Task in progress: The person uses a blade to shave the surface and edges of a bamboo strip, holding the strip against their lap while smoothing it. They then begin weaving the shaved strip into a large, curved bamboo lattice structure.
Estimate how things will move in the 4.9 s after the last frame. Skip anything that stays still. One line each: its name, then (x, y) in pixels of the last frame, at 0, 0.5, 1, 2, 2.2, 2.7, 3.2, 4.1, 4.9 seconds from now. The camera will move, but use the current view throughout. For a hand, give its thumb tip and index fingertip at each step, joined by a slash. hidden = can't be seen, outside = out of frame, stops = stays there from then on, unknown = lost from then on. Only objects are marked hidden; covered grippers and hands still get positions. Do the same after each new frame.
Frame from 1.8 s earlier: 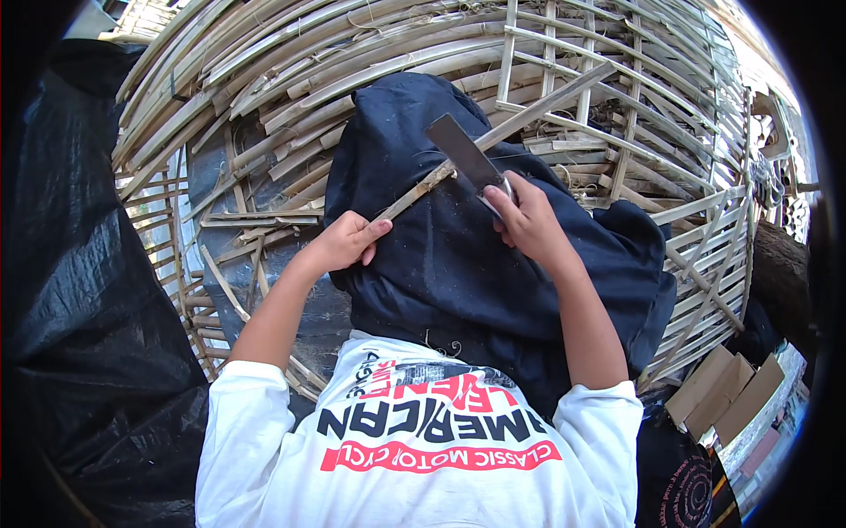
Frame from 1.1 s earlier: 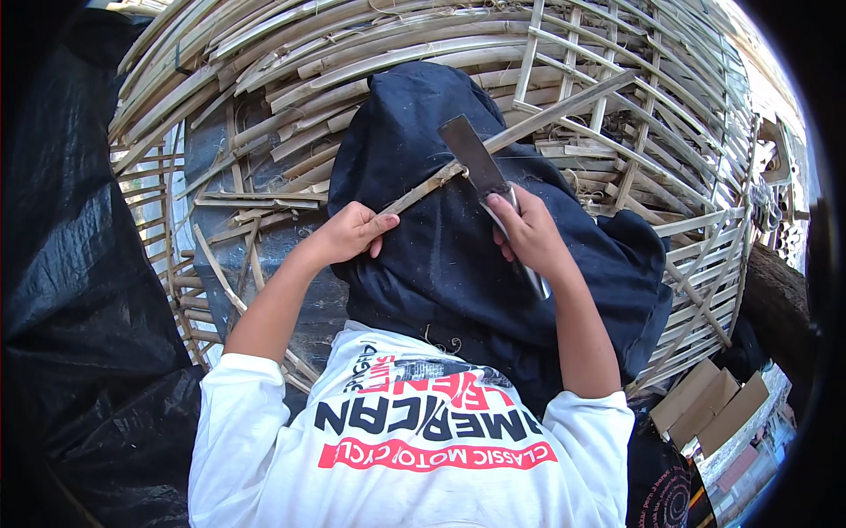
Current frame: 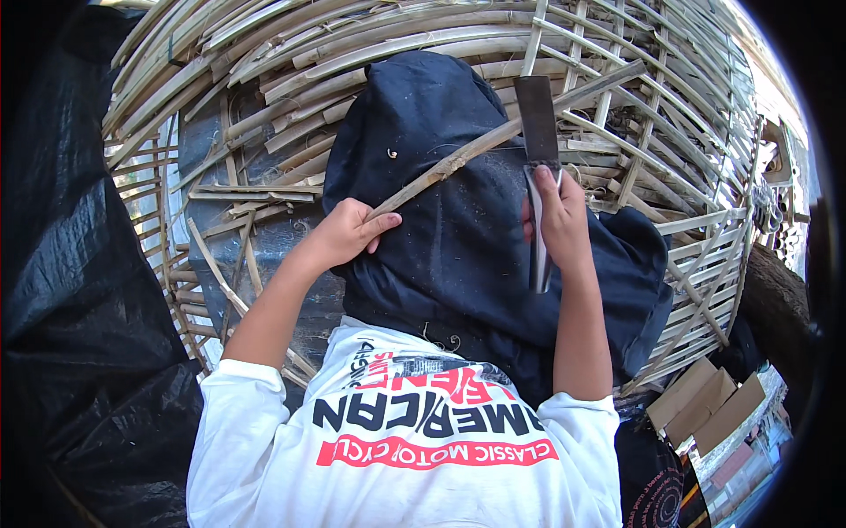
bamboo strip: (489, 140) (496, 147) (489, 156) (494, 149) (487, 152) (488, 148) (483, 152) (483, 157) (505, 170)
broad knife with metal handle: (542, 178) (562, 171) (580, 177) (546, 187) (525, 196) (529, 187) (519, 200) (516, 213) (598, 200)
left hand: (401, 219)/(368, 247) (401, 216)/(374, 238) (398, 215)/(369, 230) (398, 217)/(369, 232) (399, 216)/(371, 231) (400, 217)/(369, 232) (401, 220)/(374, 232) (400, 216)/(373, 233) (392, 220)/(359, 226)
right hand: (530, 170)/(524, 187) (546, 172)/(550, 188) (574, 159)/(572, 168) (534, 188)/(542, 193) (516, 190)/(527, 194) (529, 179)/(533, 186) (523, 191)/(531, 193) (500, 220)/(507, 229) (591, 197)/(586, 201)

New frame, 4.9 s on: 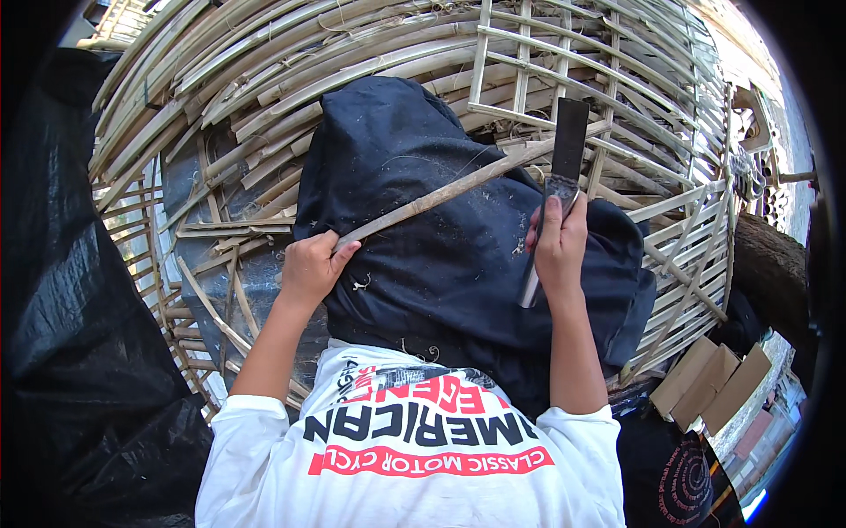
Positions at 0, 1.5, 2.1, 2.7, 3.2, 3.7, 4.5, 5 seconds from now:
bamboo strip: (465, 182) (463, 173) (460, 174) (462, 165) (465, 162) (446, 180) (451, 185) (454, 182)
broad knife with metal handle: (559, 198) (522, 196) (480, 219) (521, 197) (472, 220) (540, 209) (481, 222) (549, 194)
right hand: (550, 197)/(548, 201) (498, 202)/(500, 212) (462, 224)/(473, 225) (485, 213)/(496, 217) (460, 224)/(476, 224) (528, 207)/(528, 219) (477, 223)/(491, 224) (541, 191)/(544, 199)

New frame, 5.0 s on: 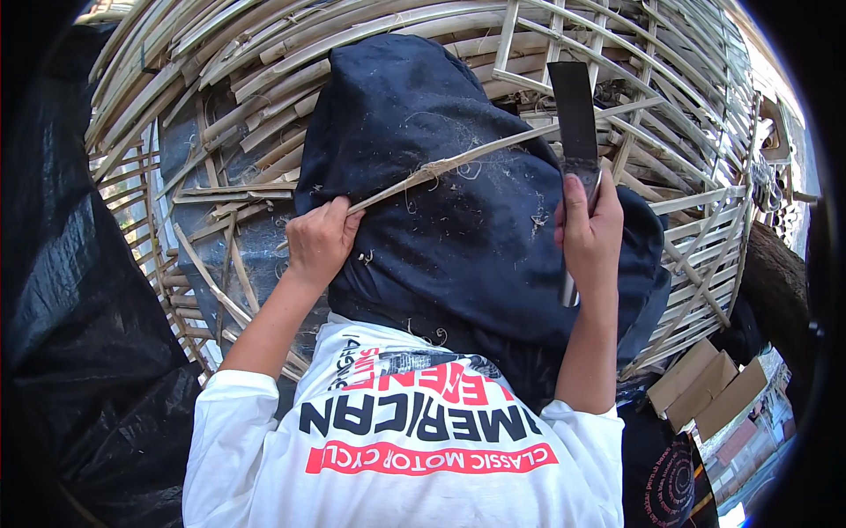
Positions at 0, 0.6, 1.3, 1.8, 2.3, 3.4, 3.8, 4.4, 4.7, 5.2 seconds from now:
bamboo strip: (476, 153) (472, 143) (477, 149) (472, 141) (475, 148) (485, 150) (483, 146) (476, 136) (468, 140) (482, 127)
broad knife with metal handle: (582, 180) (511, 204) (487, 219) (463, 222) (560, 259) (596, 178) (542, 184) (538, 183) (502, 195) (493, 205)
right hand: (574, 175)/(575, 183) (506, 202)/(516, 207) (479, 220)/(494, 217) (459, 230)/(475, 229) (544, 263)/(547, 264) (563, 175)/(567, 179) (547, 179)/(551, 185) (529, 187)/(539, 190) (504, 189)/(514, 193) (479, 209)/(495, 199)

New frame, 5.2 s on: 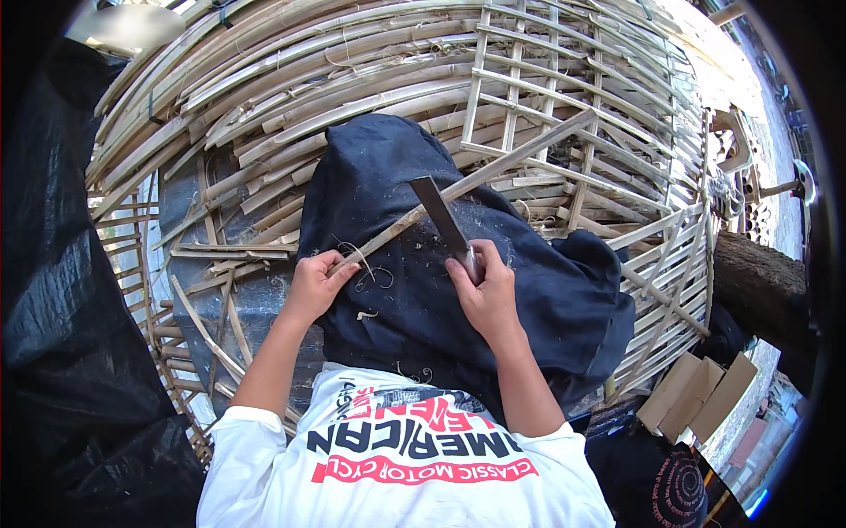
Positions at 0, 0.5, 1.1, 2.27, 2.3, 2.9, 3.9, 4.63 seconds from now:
bamboo strip: (452, 193) (356, 128) (353, 185) (460, 250) (454, 243) (444, 216) (437, 214) (437, 211)
broad knife with metal handle: (464, 257) (513, 271) (544, 304) (633, 244) (620, 241) (485, 229) (479, 223) (497, 209)
left hand: (356, 265)/(344, 274) (323, 251)/(327, 269) (391, 205)/(406, 199) (350, 287)/(329, 277) (349, 288)/(328, 281) (360, 291)/(348, 292) (367, 286)/(354, 286) (364, 282)/(352, 283)
right hand: (452, 261)/(466, 252) (503, 275)/(505, 273) (510, 314)/(526, 296) (611, 243)/(622, 235) (597, 246)/(608, 236) (495, 236)/(506, 221) (496, 225)/(499, 219) (514, 215)/(518, 210)

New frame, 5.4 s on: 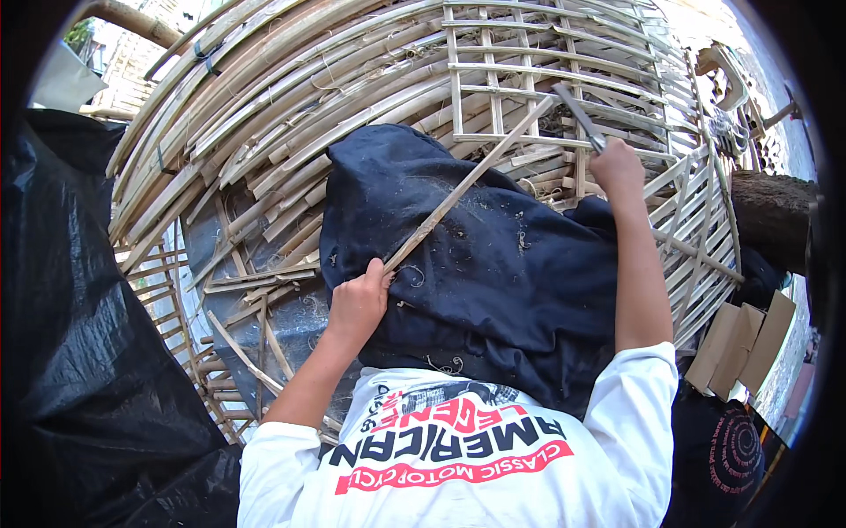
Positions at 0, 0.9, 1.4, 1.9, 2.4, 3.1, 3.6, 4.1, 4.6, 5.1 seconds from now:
bamboo strip: (456, 195) (434, 215) (435, 222) (452, 209) (449, 203) (448, 210) (449, 208) (464, 204) (454, 220) (465, 216)
broad knife with metal handle: (596, 140) (475, 217) (549, 153) (600, 136) (485, 215) (630, 134) (491, 201) (614, 147) (558, 148) (512, 199)
left hand: (388, 274)/(378, 273) (382, 289)/(374, 315) (389, 281)/(379, 309) (392, 282)/(380, 308) (392, 287)/(388, 312) (398, 292)/(392, 305) (399, 294)/(390, 307) (408, 292)/(396, 302) (405, 295)/(393, 304) (403, 298)/(391, 305)
right hand: (592, 155)/(598, 158) (486, 224)/(490, 212) (555, 161)/(559, 155) (594, 144)/(601, 149) (496, 219)/(501, 211) (625, 149)/(631, 153) (505, 203)/(512, 196) (609, 159)/(614, 161) (568, 171)/(575, 169) (530, 204)/(535, 196)

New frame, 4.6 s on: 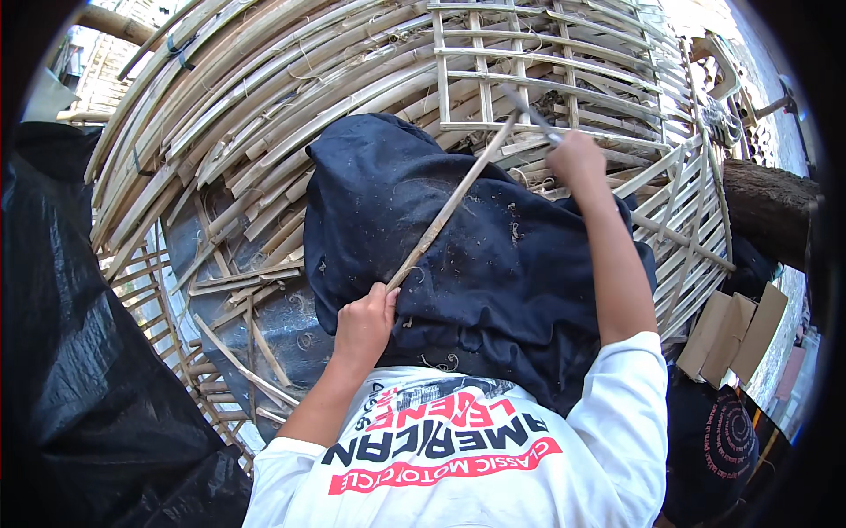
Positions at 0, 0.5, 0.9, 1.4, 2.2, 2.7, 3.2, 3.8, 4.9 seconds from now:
bamboo strip: (446, 214) (457, 209) (464, 208) (469, 222) (412, 225) (434, 224) (409, 217) (403, 207) (376, 138)
broad knife with metal handle: (554, 137) (507, 191) (603, 154) (613, 153) (445, 220) (619, 94) (481, 151) (655, 165) (558, 162)
left hand: (396, 293)/(384, 303) (394, 297)/(382, 305) (397, 297)/(385, 303) (397, 299)/(384, 304) (371, 326)/(364, 335) (381, 327)/(372, 333) (372, 321)/(364, 328) (368, 315)/(362, 327) (358, 214)/(376, 246)
right hand: (564, 162)/(571, 158) (526, 196)/(531, 187) (596, 165)/(601, 169) (612, 161)/(619, 164) (462, 222)/(466, 213) (614, 108)/(628, 111) (492, 166)/(495, 153) (652, 172)/(659, 174) (550, 168)/(560, 166)

